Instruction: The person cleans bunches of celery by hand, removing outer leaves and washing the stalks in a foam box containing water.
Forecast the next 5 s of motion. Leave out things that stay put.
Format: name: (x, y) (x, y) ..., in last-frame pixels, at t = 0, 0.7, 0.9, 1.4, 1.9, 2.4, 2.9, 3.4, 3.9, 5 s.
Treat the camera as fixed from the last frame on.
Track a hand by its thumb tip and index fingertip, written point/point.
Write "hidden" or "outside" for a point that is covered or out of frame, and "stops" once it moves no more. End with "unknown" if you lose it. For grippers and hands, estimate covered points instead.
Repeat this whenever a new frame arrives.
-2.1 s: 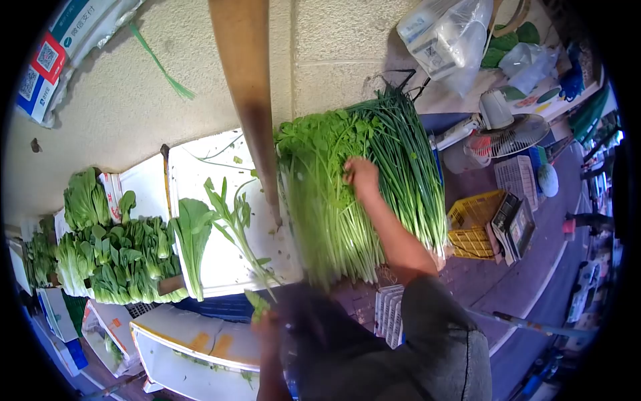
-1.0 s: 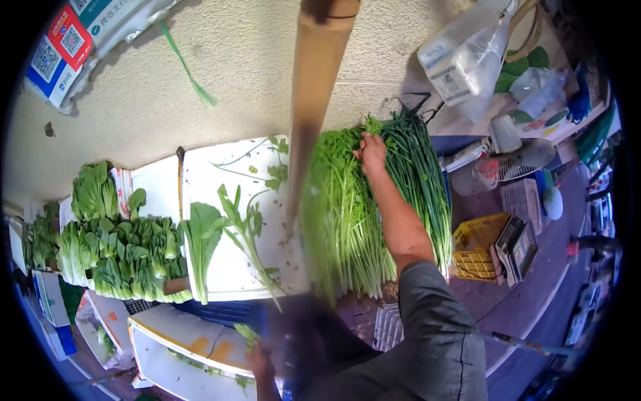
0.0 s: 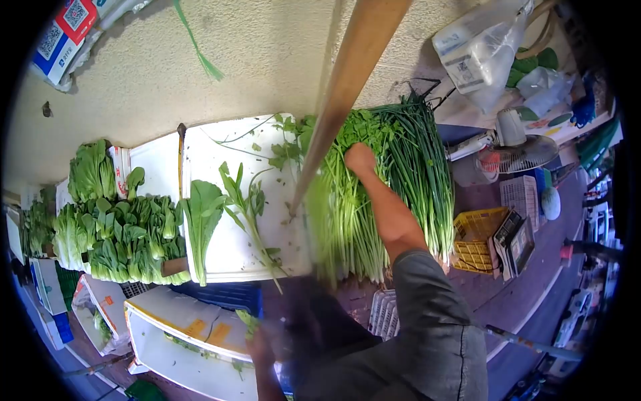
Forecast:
handful of celery leaf scraps: (248, 322) (246, 324) (247, 325) (251, 324) (264, 307) (284, 263) (267, 296) (262, 300) (259, 305) (257, 318)
left hand: (254, 328)/(259, 330) (255, 330)/(259, 333) (256, 330)/(261, 333) (261, 331)/(264, 334) (274, 314)/(275, 317) (293, 274)/(295, 272) (278, 308)/(279, 304) (271, 310)/(272, 308) (266, 314)/(267, 312) (264, 325)/(263, 325)
right hand: (350, 153)/(353, 157) (352, 148)/(355, 156) (350, 148)/(354, 155) (353, 146)/(355, 152) (363, 144)/(365, 154) (327, 248)/(323, 244) (359, 137)/(360, 136) (362, 138)/(363, 136) (374, 133)/(376, 129) (354, 150)/(358, 149)

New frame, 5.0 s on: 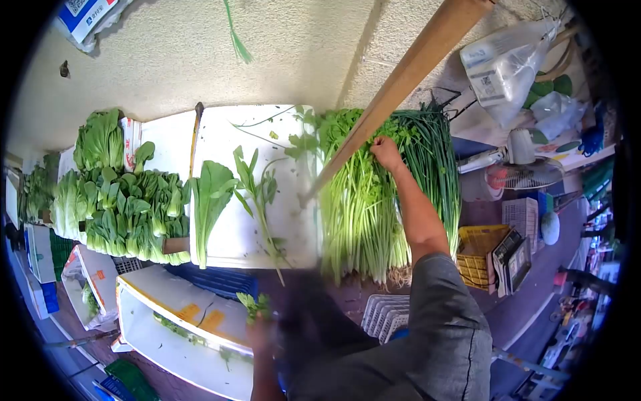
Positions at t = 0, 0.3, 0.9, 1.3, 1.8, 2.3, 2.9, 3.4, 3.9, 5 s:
handful of celery leaf scraps: (254, 307) (253, 307) (264, 302) (212, 361) outside hidden hidden hidden hidden hidden
small tuft of celery leaves: hidden (375, 145) (317, 270) (224, 349) hidden hidden hidden hidden hidden hidden
bunch of long leafy celery stalks: hidden hidden hidden (209, 315) (209, 315) (210, 316) (205, 322) (182, 354) (202, 361) (206, 365)
left hand: (261, 315)/(260, 315) (262, 315)/(260, 313) (269, 310)/(271, 302) (220, 362)/(222, 356) outside (222, 398)/(222, 393) (234, 340)/(242, 339) (219, 374)/(227, 367) (237, 383)/(239, 376) (244, 383)/(250, 376)
right hand: (372, 148)/(376, 148) (373, 152)/(376, 150) (326, 255)/(322, 249) (232, 364)/(219, 356) (236, 365)/(232, 358) (248, 334)/(250, 320) (241, 349)/(246, 342) (223, 381)/(220, 373) (237, 372)/(240, 366) (251, 380)/(250, 372)

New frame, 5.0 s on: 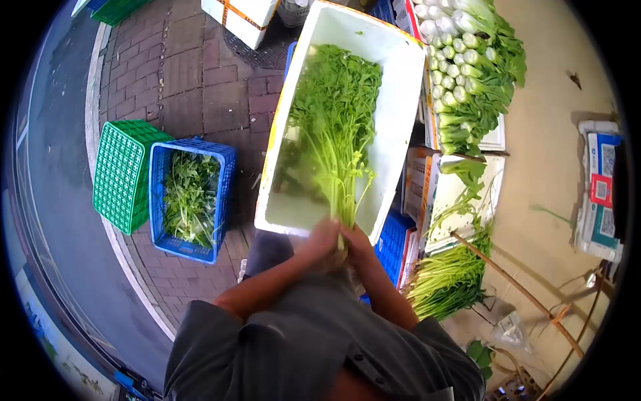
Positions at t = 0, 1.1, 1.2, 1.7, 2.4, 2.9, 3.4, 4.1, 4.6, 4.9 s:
bunch of long leafy celery stalks: (335, 160) (350, 172) (348, 172) (351, 176) (361, 188) (368, 189) (374, 203) (375, 198) (367, 195) (367, 198)
broad-leafed celery sprig: hidden hidden hidden (313, 142) (333, 140) (340, 134) (169, 156) hidden hidden hidden
left hand: (338, 225)/(334, 223) (335, 157)/(329, 155) (332, 158)/(325, 158) (323, 163)/(323, 166) (330, 154)/(336, 156) (340, 158)/(342, 158) (188, 169)/(193, 165) (336, 206)/(337, 203) (353, 190)/(344, 183) (347, 194)/(337, 191)
right hand: (337, 229)/(335, 220) (363, 245)/(359, 236) (363, 249)/(359, 239) (370, 252)/(366, 242) (373, 263)/(368, 252) (375, 268)/(371, 255) (392, 275)/(388, 261) (394, 267)/(390, 251) (392, 267)/(384, 255) (391, 265)/(385, 254)

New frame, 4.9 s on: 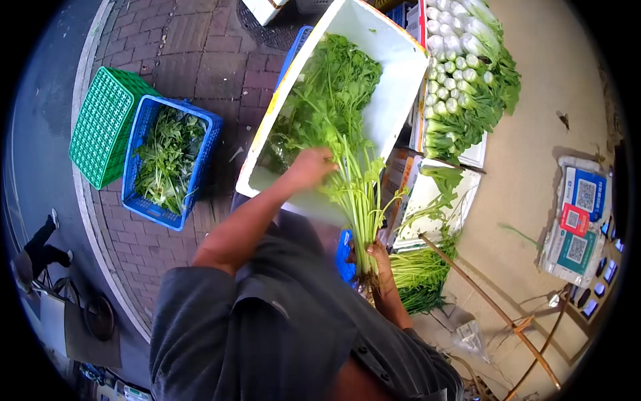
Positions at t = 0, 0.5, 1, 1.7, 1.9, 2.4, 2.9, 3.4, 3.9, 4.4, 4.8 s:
bunch of long leafy celery stalks: (353, 178) (347, 178) (355, 173) (351, 177) (344, 169) (344, 169) (353, 148) (337, 148) (342, 136) stops
small thin celery sprig: hidden hidden hidden hidden hidden hidden hidden hidden (373, 107) (380, 107) (418, 102)
left hand: (338, 168)/(327, 165) (298, 162)/(290, 156) (248, 159)/(244, 155) (225, 139)/(228, 135) (304, 199)/(303, 200) (348, 202)/(353, 201) (361, 203)/(357, 207) (348, 208)/(339, 211) (344, 199)/(329, 187) (341, 201)/(324, 188) (337, 201)/(322, 188)
right hand: (367, 248)/(361, 238) (365, 247)/(358, 235) (370, 246)/(367, 228) (359, 254)/(363, 228) (347, 249)/(357, 223) (327, 243)/(348, 224) (328, 235)/(341, 221) (348, 128)/(353, 129) (365, 119)/(364, 123) (374, 119)/(374, 121) (408, 115)/(408, 115)

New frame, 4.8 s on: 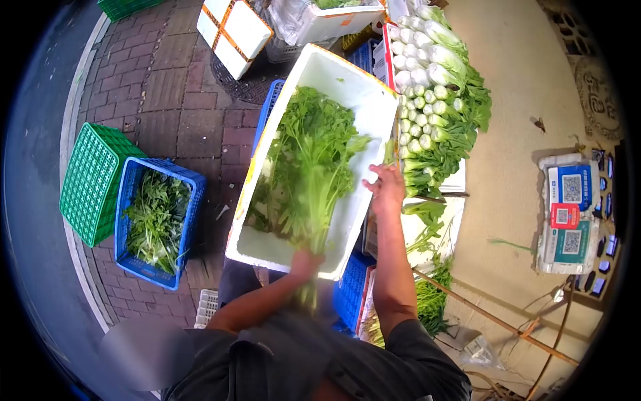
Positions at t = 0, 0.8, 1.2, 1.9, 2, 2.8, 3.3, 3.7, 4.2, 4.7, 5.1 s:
bunch of long leafy celery stalks: (320, 192) (320, 192) (321, 192) (284, 180) (270, 189) (242, 209) (234, 215) (231, 213) (231, 212) (221, 212) (219, 215)
left hand: (324, 256)/(308, 244) (324, 262)/(316, 256) (314, 266)/(312, 254) (256, 257)/(262, 240) (242, 264)/(248, 249) (215, 271)/(220, 261) (210, 273)/(221, 260) (196, 269)/(209, 266) (194, 267)/(206, 275) (186, 266)/(200, 278) (188, 264)/(205, 276)
right hand: (381, 168)/(381, 168) (332, 161)/(335, 152) (333, 155)/(338, 151) (351, 117)/(348, 116) (316, 129)/(318, 128) (324, 138)/(325, 135) (235, 225)/(234, 213) (261, 188)/(270, 176) (312, 179)/(312, 173) (252, 222)/(254, 219) (248, 208)/(251, 199)

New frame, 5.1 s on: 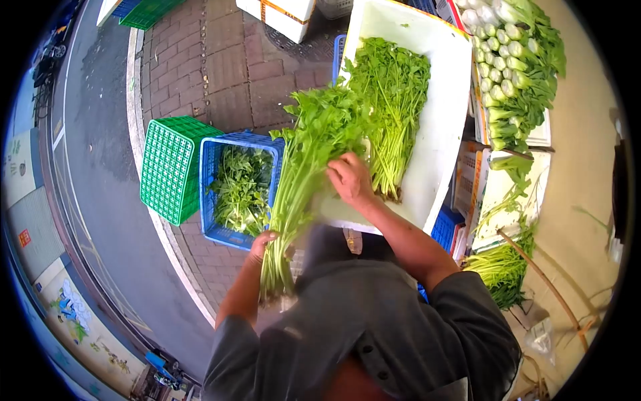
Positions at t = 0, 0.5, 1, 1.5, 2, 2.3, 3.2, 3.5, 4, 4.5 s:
left hand: (272, 232)/(289, 242) (275, 232)/(293, 233) (283, 235)/(296, 229) (280, 239)/(299, 227) (289, 237)/(299, 226) (288, 237)/(297, 227) (288, 239)/(297, 228) (282, 239)/(292, 231) stops
right hand: (329, 172)/(330, 163) (345, 194)/(346, 184) (320, 192)/(325, 201) (287, 199)/(291, 194) (325, 193)/(322, 186) (326, 200)/(323, 196) (337, 212)/(337, 208) (343, 181)/(345, 180) (339, 186)/(336, 194) (344, 194)/(345, 207)

